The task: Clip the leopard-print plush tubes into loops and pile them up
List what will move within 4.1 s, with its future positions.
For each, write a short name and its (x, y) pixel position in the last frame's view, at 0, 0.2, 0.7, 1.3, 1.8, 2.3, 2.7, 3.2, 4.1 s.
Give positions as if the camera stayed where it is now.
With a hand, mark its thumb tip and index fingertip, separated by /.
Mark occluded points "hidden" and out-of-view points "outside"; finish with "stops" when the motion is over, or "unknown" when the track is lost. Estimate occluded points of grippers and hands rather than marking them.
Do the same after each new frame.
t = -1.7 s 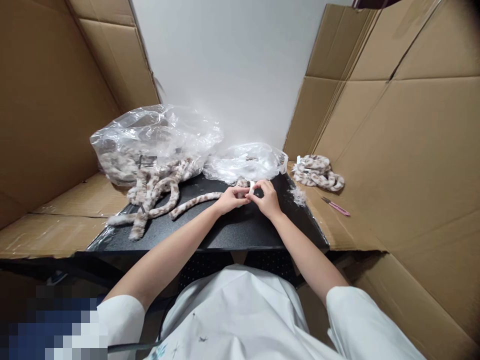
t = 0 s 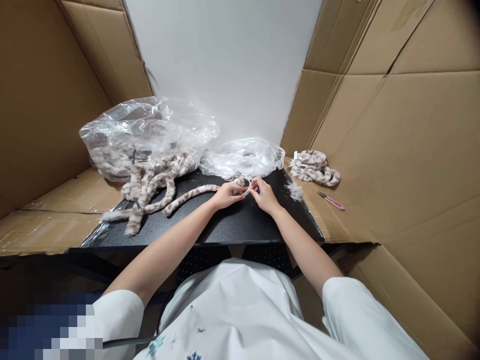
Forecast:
thin roll of white tape: (241, 185) (243, 186) (246, 185) (240, 188) (240, 189) (237, 187) (234, 190) stops
strip of white tape: hidden hidden (252, 194) (259, 199) (253, 203) (249, 202) (251, 218) (280, 161) (251, 191)
left hand: (247, 197)/(249, 191) (247, 196)/(245, 195) (245, 193)/(242, 195) (244, 193)/(241, 196) (243, 192)/(239, 196) (242, 187)/(238, 193) (239, 186)/(234, 192) (228, 184)/(230, 183) (243, 193)/(237, 203)
right hand: (250, 190)/(252, 187) (251, 194)/(255, 189) (253, 195)/(261, 191) (271, 204)/(276, 200) (242, 196)/(253, 193) (247, 190)/(246, 194) (247, 199)/(248, 202) (259, 187)/(273, 164) (244, 197)/(250, 173)

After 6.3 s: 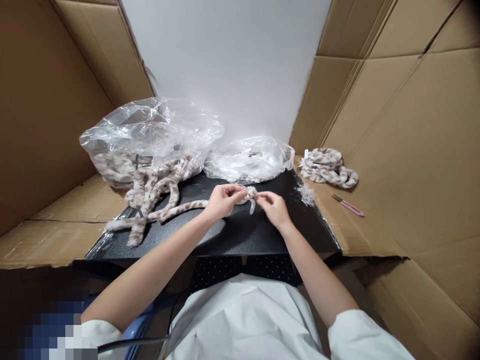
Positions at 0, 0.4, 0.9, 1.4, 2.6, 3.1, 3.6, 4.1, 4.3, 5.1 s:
leopard-print plush tube: (203, 204) (208, 209) (212, 208) (212, 207) (208, 210) (210, 209) (210, 210) (209, 210) (209, 210) (205, 212)
strip of white tape: (253, 204) (251, 224) (266, 225) (271, 217) (257, 211) (258, 213) (255, 206) (252, 203) (252, 203) (250, 208)
left hand: (251, 193)/(249, 195) (260, 210)/(264, 213) (257, 215)/(261, 215) (255, 212)/(258, 211) (251, 209)/(253, 210) (250, 217)/(256, 213) (253, 212)/(254, 213) (252, 212)/(253, 214) (253, 212)/(252, 215) (253, 214)/(248, 212)
right hand: (256, 195)/(256, 195) (246, 197)/(250, 203) (251, 211)/(259, 222) (254, 206)/(257, 224) (249, 209)/(251, 208) (250, 210)/(251, 210) (254, 207)/(255, 208) (250, 205)/(253, 205) (250, 206)/(253, 207) (254, 211)/(252, 215)

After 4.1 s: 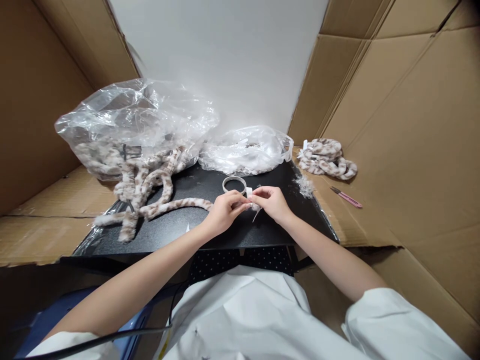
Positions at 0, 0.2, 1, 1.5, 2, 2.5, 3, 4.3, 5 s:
strip of white tape: (250, 196) (249, 196) (247, 201) (247, 208) (246, 214) (247, 212) (247, 210) (246, 198) (242, 206)
right hand: (247, 198)/(251, 198) (247, 199)/(250, 200) (252, 205)/(250, 208) (250, 208)/(249, 214) (249, 212)/(248, 215) (251, 210)/(255, 203) (254, 204)/(256, 204) (249, 199)/(245, 202) (246, 206)/(243, 210)

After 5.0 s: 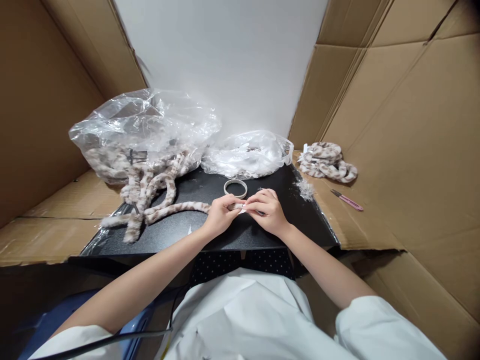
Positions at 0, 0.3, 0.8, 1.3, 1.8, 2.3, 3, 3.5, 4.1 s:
left hand: (244, 209)/(246, 204) (248, 207)/(245, 208) (249, 204)/(242, 210) (250, 210)/(246, 214) (252, 209)/(246, 215) (249, 205)/(243, 211) (249, 210)/(244, 212) (248, 211)/(240, 211) (248, 211)/(239, 211)
right hand: (246, 208)/(244, 212) (251, 207)/(247, 207) (249, 208)/(250, 208) (250, 208)/(256, 207) (249, 205)/(256, 206) (252, 208)/(253, 210) (250, 208)/(252, 204) (247, 215)/(248, 215) (246, 214)/(245, 215)

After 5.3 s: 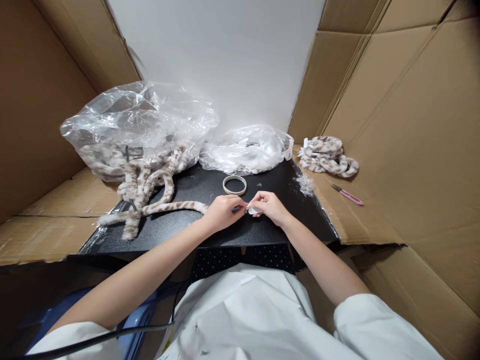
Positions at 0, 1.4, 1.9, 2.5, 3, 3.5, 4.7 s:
leopard-print plush tube: (200, 207) (197, 207) (195, 205) (219, 161) (246, 220) (243, 236) (242, 238)
strip of white tape: (252, 210) (253, 213) (259, 183) (170, 116) (228, 193) (241, 197) (250, 194)
left hand: (245, 209)/(247, 210) (248, 214)/(247, 211) (242, 186)/(240, 194) (171, 116)/(166, 136) (230, 185)/(226, 202) (241, 199)/(244, 195) (247, 199)/(247, 199)
right hand: (248, 205)/(253, 205) (247, 209)/(253, 207) (260, 187)/(253, 201) (268, 124)/(252, 125) (281, 161)/(270, 171) (249, 198)/(250, 209) (247, 203)/(250, 200)

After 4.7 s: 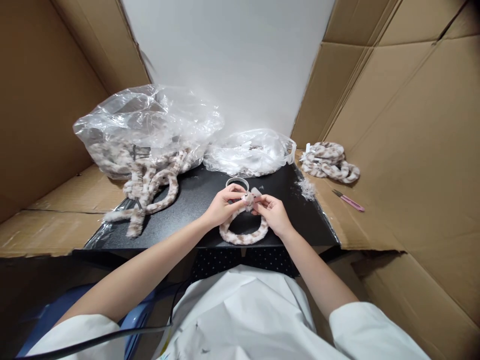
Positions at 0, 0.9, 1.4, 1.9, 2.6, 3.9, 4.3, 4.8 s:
thin roll of white tape: (237, 186) (237, 186) (231, 176) (230, 181) (230, 183) (224, 170) (221, 176) (222, 177)
strip of white tape: (253, 196) (241, 214) stops
left hand: (250, 201)/(251, 201) (243, 210)/(237, 209) (234, 188)/(231, 193) (237, 192)/(232, 198) (237, 192)/(230, 198) (228, 180)/(229, 183) (228, 178)/(227, 187) (228, 176)/(225, 186)
right hand: (251, 205)/(253, 202) (249, 199)/(246, 197) (243, 184)/(242, 180) (240, 186)/(243, 188) (237, 193)/(239, 196) (230, 178)/(234, 178) (234, 180)/(238, 186) (236, 183)/(235, 187)

